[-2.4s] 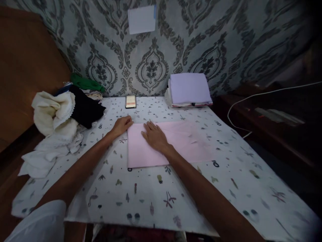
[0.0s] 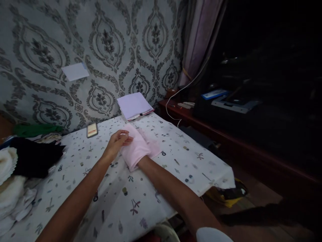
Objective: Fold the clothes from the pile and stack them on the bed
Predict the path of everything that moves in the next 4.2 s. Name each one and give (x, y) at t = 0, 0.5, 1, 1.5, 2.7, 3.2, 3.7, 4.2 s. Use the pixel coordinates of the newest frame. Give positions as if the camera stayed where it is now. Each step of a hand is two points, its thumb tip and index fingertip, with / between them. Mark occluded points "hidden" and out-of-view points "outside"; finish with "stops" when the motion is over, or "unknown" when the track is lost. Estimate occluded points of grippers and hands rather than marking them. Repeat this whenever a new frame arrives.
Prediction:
left hand: (129, 133)/(128, 134) (140, 139)/(136, 133) (144, 142)/(140, 135) (139, 158)/(143, 157) (143, 131)/(142, 127) (129, 132)/(127, 127) (147, 182)/(151, 173) (135, 154)/(132, 156)

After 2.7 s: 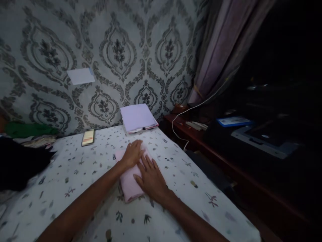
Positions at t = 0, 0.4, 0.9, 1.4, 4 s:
pink garment: (134, 171) (135, 170) (137, 169) (138, 170) (138, 113)
black shirt: (21, 163) (21, 163) (21, 163) (21, 163) (21, 156)
left hand: (143, 151)/(143, 145) (126, 148)/(126, 141) (138, 232)/(145, 216) (129, 183)/(124, 183) (34, 162)/(40, 155)
right hand: (134, 175)/(137, 160) (133, 175)/(136, 161) (138, 160)/(135, 156) (135, 154)/(136, 147) (130, 111)/(130, 110)

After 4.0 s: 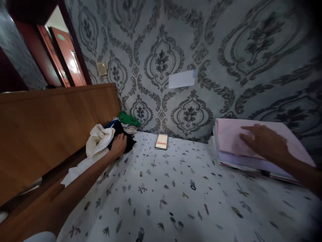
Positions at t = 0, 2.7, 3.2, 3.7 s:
pink garment: (257, 140) (247, 140) stops
black shirt: (122, 136) (145, 224) (157, 202) (161, 211)
left hand: (127, 145)/(131, 141) (116, 168)/(119, 158) (122, 165)/(121, 162) unknown
right hand: (239, 132)/(237, 129) (204, 187)/(203, 184) (241, 212)/(246, 206) outside

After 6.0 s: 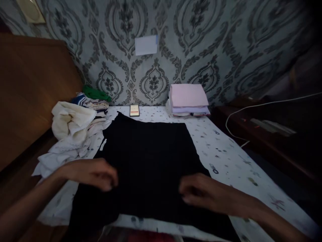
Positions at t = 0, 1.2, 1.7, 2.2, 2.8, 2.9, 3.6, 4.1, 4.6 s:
black shirt: (148, 171) (149, 171) (148, 166) (146, 171) (149, 163) (149, 163) (152, 174) (150, 176) (146, 173)
left hand: (114, 189)/(118, 190) (144, 152)/(143, 140) (105, 204)/(120, 187) (88, 209)/(100, 203) (120, 118)/(126, 114) (121, 117)/(125, 115) (112, 150)/(117, 151) (126, 128)/(129, 126) (129, 135)/(128, 127)
right hand: (182, 194)/(179, 193) (153, 150)/(152, 140) (200, 198)/(191, 180) (213, 236)/(202, 223) (177, 124)/(174, 121) (177, 125)/(176, 124) (190, 146)/(185, 147) (148, 137)/(145, 136) (173, 136)/(176, 130)

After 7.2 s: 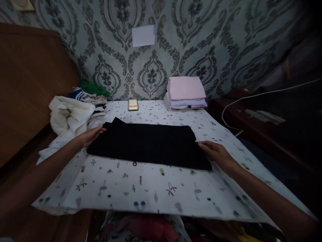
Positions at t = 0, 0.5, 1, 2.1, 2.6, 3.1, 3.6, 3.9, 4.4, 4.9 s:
black shirt: (147, 143) (150, 145) (146, 143) (152, 143) (155, 141) (155, 143) (140, 144) (148, 144) (151, 144) (154, 145)
right hand: (196, 142)/(196, 145) (194, 146)/(197, 148) (198, 145)/(198, 151) (179, 159)/(177, 143) (108, 137)/(108, 131) (117, 129)/(118, 123) (169, 148)/(165, 139) (201, 155)/(202, 150) (201, 152)/(203, 145) (140, 141)/(137, 139)

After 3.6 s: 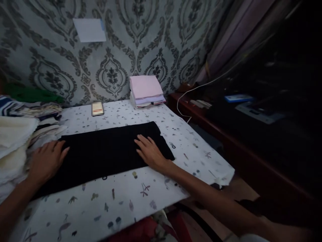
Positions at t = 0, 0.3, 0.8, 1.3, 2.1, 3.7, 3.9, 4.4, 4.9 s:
black shirt: (108, 153) (116, 151) (121, 149) (124, 149) (123, 147) (134, 146) stops
left hand: (69, 148)/(68, 144) (126, 129)/(126, 127) (123, 125)/(124, 120) (66, 149)/(59, 153) (62, 149)/(59, 149) (122, 148)/(118, 136) (117, 141)/(115, 133) (110, 123)/(103, 128) (118, 140)/(117, 129)
right hand: (137, 149)/(133, 141) (165, 147)/(165, 142) (164, 145)/(166, 138) (107, 150)/(104, 148) (93, 137)/(92, 137) (120, 127)/(120, 126) (122, 129)/(124, 127) unknown

